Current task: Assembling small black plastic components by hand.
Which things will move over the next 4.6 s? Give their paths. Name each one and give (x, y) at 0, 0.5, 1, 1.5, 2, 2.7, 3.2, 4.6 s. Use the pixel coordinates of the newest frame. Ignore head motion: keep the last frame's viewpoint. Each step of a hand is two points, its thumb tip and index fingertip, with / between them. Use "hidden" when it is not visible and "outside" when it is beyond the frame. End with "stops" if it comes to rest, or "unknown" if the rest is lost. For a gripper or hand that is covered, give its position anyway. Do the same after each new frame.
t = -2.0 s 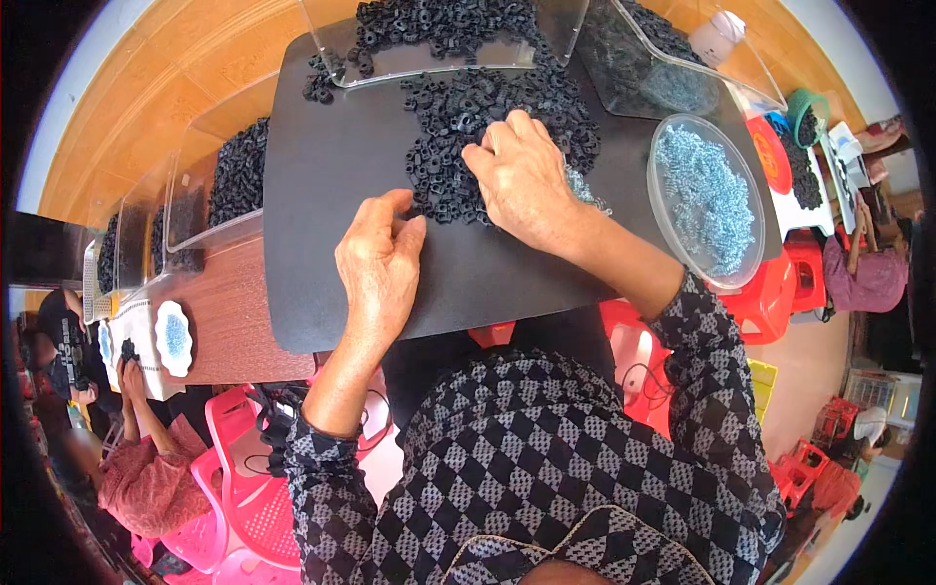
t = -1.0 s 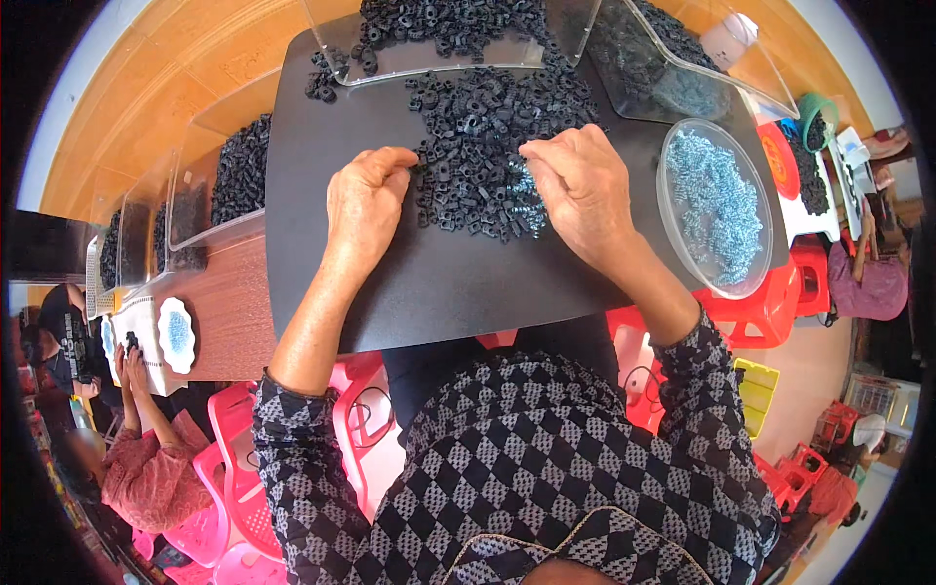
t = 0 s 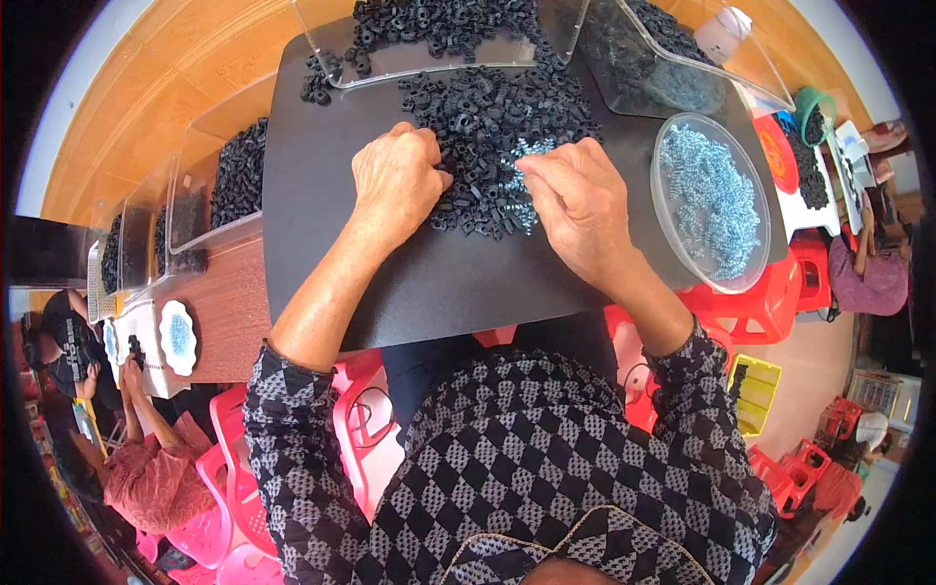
black plastic cord-lock housing: hidden (437, 199) (427, 267) (455, 280) (457, 272) (467, 255) (482, 248) (464, 217)
black plastic plunger piece: hidden hidden hidden hidden (512, 223) (507, 226) (494, 239) hidden
left hand: (444, 178)/(427, 162) (443, 217)/(428, 186) (433, 275)/(430, 251) (459, 289)/(457, 270) (461, 281)/(457, 262) (469, 262)/(465, 241) (486, 256)/(483, 237) (453, 214)/(463, 210)
right hand: (535, 177)/(526, 162) (515, 204)/(508, 184) (553, 215)/(543, 201) (516, 242)/(513, 230) (522, 232)/(521, 218) (509, 240)/(508, 217) (501, 236)/(505, 230) (482, 277)/(479, 230)

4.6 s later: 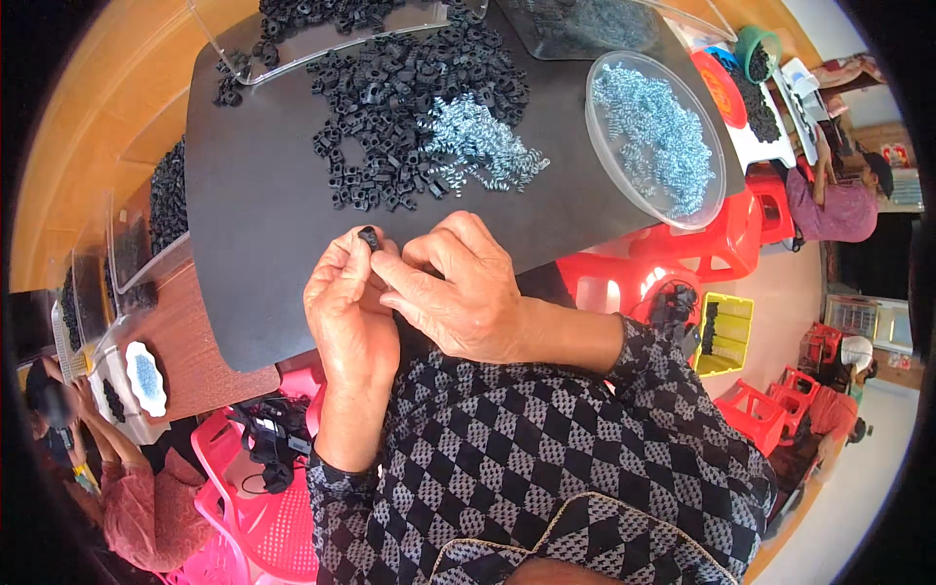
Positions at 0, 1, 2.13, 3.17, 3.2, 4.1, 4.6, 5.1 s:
black plastic cord-lock housing: (369, 238) (400, 256) (410, 237) (338, 230) (338, 230) (365, 251) (377, 252) (373, 262)
black plastic plunger piece: hidden hidden hidden (368, 269) (368, 269) (403, 251) (398, 255) (394, 261)
small bluish metal spring: hidden (533, 170) (415, 224) hidden hidden hidden hidden hidden
left hand: (356, 239)/(367, 230) (393, 256)/(398, 247) (409, 242)/(412, 228) (329, 232)/(351, 221) (330, 232)/(351, 222) (360, 258)/(367, 242) (375, 257)/(375, 240) (377, 268)/(371, 250)
right hand: (399, 300)/(384, 256) (545, 173)/(548, 165) (425, 224)/(424, 210) (377, 278)/(364, 251) (377, 279)/(365, 251) (409, 259)/(402, 242) stops

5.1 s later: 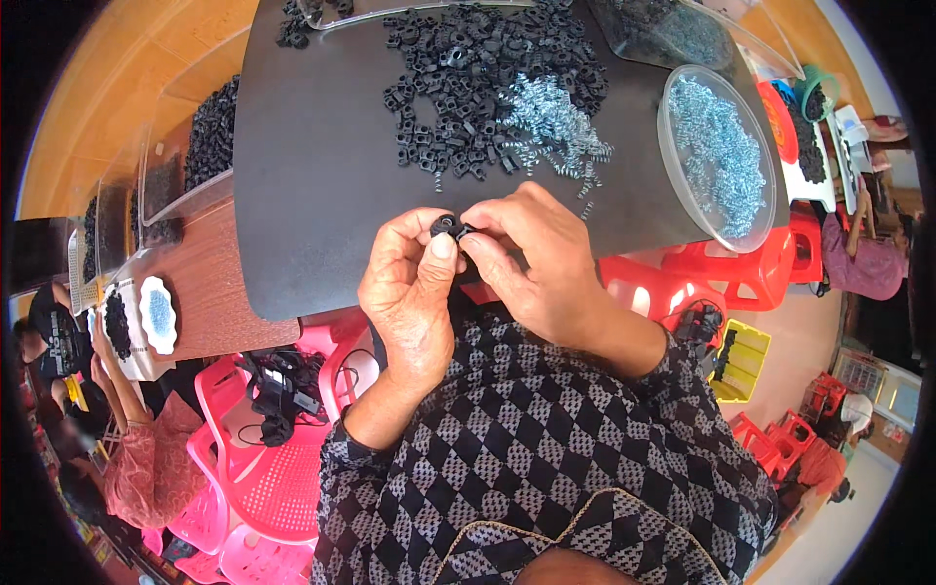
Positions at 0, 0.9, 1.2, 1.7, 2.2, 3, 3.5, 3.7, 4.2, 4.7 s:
black plastic cord-lock housing: (443, 227) (456, 234) (453, 237) (454, 246) (453, 251) (447, 258) (448, 265) (449, 262) (438, 254) (437, 260)
black plastic plunger piece: (464, 230) (475, 222) (471, 226) (472, 233) (470, 241) (461, 249) (461, 258) (464, 256) (455, 248) (451, 250)
left hand: (447, 233)/(442, 215) (458, 244)/(457, 220) (458, 248)/(457, 226) (459, 252)/(454, 233) (455, 259)/(454, 238) (450, 263)/(449, 243) (445, 267)/(441, 252) (446, 268)/(442, 253) (439, 264)/(442, 235) (435, 265)/(438, 243)
right hand: (476, 237)/(475, 217) (484, 233)/(487, 225) (479, 241)/(486, 233) (487, 243)/(476, 220) (477, 264)/(500, 255) (471, 274)/(492, 268) (475, 283)/(492, 280) (476, 278)/(494, 274) (465, 264)/(478, 272) (457, 272)/(479, 269)

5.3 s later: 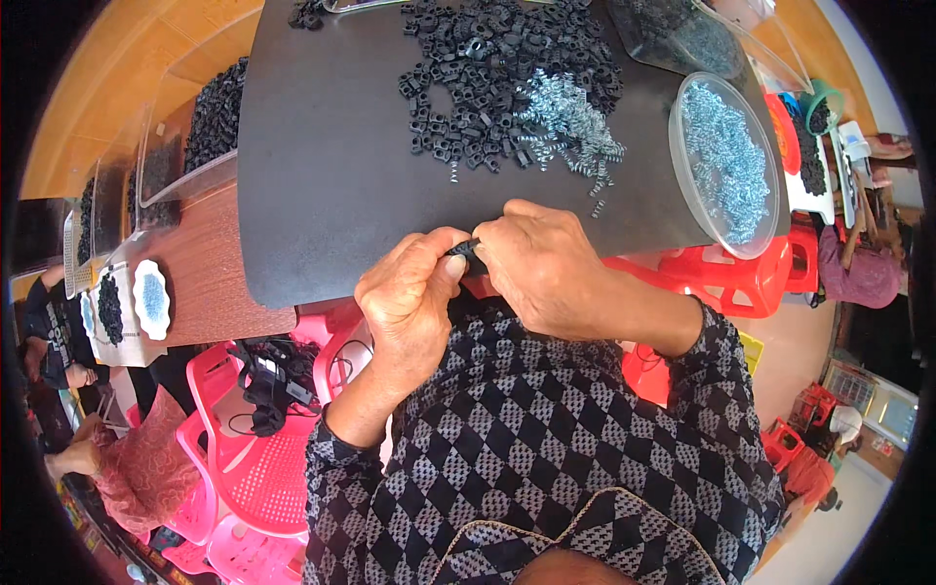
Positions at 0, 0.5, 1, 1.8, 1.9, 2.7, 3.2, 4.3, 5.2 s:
black plastic cord-lock housing: (462, 250) (456, 244) (463, 253) (451, 227) (450, 227) (469, 232) (473, 254) (728, 10) hidden
black plastic plunger piece: (474, 243) (468, 239) (474, 247) (459, 217) (458, 214) (469, 215) (471, 243) (735, 7) hidden
left hand: (456, 257)/(462, 238) (451, 252)/(455, 227) (451, 258)/(458, 239) (448, 232)/(451, 216) (447, 231)/(451, 216) (455, 229)/(471, 219) (455, 242)/(474, 251) (399, 200)/(397, 176) (416, 154)/(399, 145)
right hand: (488, 275)/(502, 265) (491, 264)/(486, 251) (485, 273)/(505, 264) (469, 251)/(491, 215) (470, 250)/(491, 209) (467, 252)/(474, 204) (468, 273)/(501, 251) (703, 14)/(726, 22) (492, 187)/(503, 170)

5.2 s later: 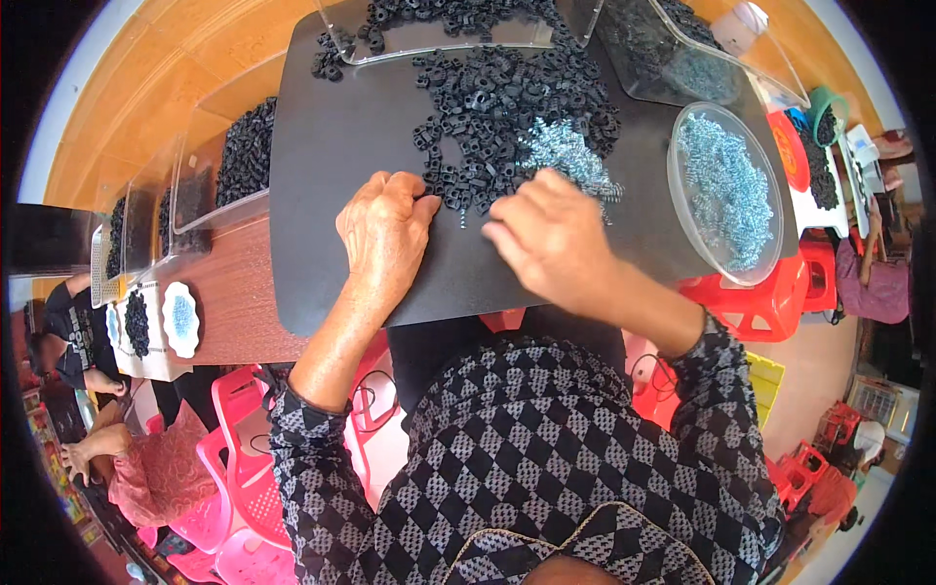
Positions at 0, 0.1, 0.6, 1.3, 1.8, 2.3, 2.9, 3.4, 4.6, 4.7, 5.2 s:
small bluish metal spring: (462, 219) (462, 219) (467, 215) hidden hidden hidden hidden hidden (460, 234) (455, 237) (455, 248)
black plastic plunger piece: hidden hidden (422, 202) (461, 224) (453, 225) (445, 226) stops
left hand: (430, 200)/(414, 193) (430, 203)/(414, 196) (420, 210)/(409, 200) (457, 236)/(448, 225) (447, 234)/(442, 221) (423, 145)/(429, 134) (450, 123)/(436, 115) (444, 132)/(434, 118) (433, 232)/(434, 207) (436, 238)/(434, 212) (447, 246)/(441, 220)
right hand: (495, 230)/(504, 215) (469, 248)/(485, 232) (477, 227)/(484, 222) (473, 230)/(475, 213) (480, 232)/(482, 218) (493, 249)/(497, 227) (483, 241)/(497, 238) (483, 232)/(499, 234) (477, 237)/(479, 223) (477, 238)/(475, 227) (474, 248)/(469, 237)

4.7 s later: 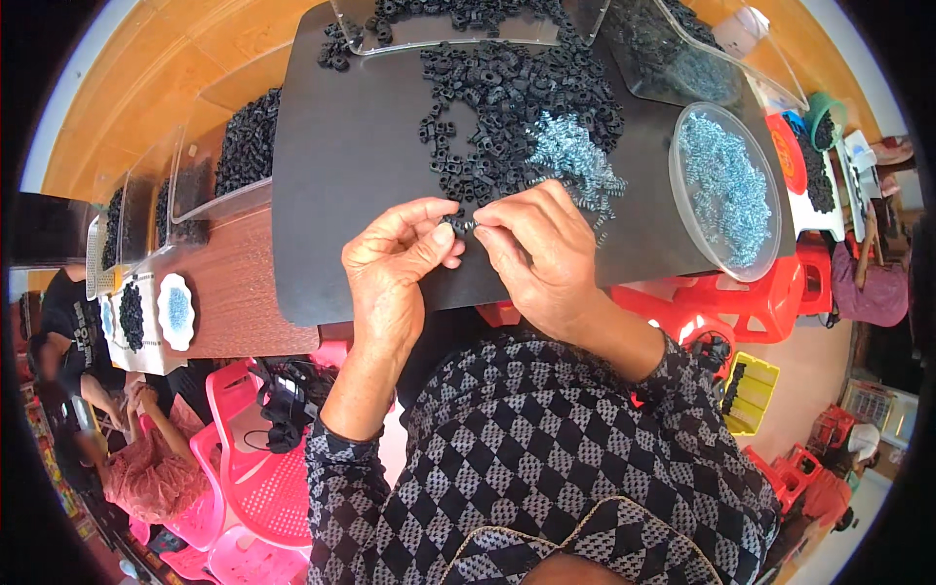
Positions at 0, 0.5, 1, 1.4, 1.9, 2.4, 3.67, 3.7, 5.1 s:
small bluish metal spring: (468, 225) (467, 237) (468, 236) (456, 243) (443, 250) (431, 257) (439, 244) (443, 244) hidden
black plastic plunger piece: (458, 213) (458, 213) (458, 213) (458, 213) (458, 213) hidden (469, 238) (471, 236) (474, 262)
black plastic cord-lock housing: (453, 224) (448, 228) (458, 241) (456, 252) (445, 267) (428, 260) (437, 245) (440, 245) (462, 269)
left hand: (447, 227)/(445, 201) (458, 234)/(452, 209) (466, 250)/(459, 228) (463, 262)/(460, 238) (447, 276)/(441, 253) (427, 267)/(423, 248) (441, 253)/(433, 230) (441, 253)/(435, 230) (467, 278)/(461, 260)
right hand: (488, 228)/(487, 215) (484, 237)/(481, 226) (485, 236)/(481, 224) (479, 258)/(473, 237) (480, 267)/(473, 250) (469, 236)/(462, 213) (480, 246)/(487, 242) (484, 243)/(493, 239) (489, 268)/(499, 265)

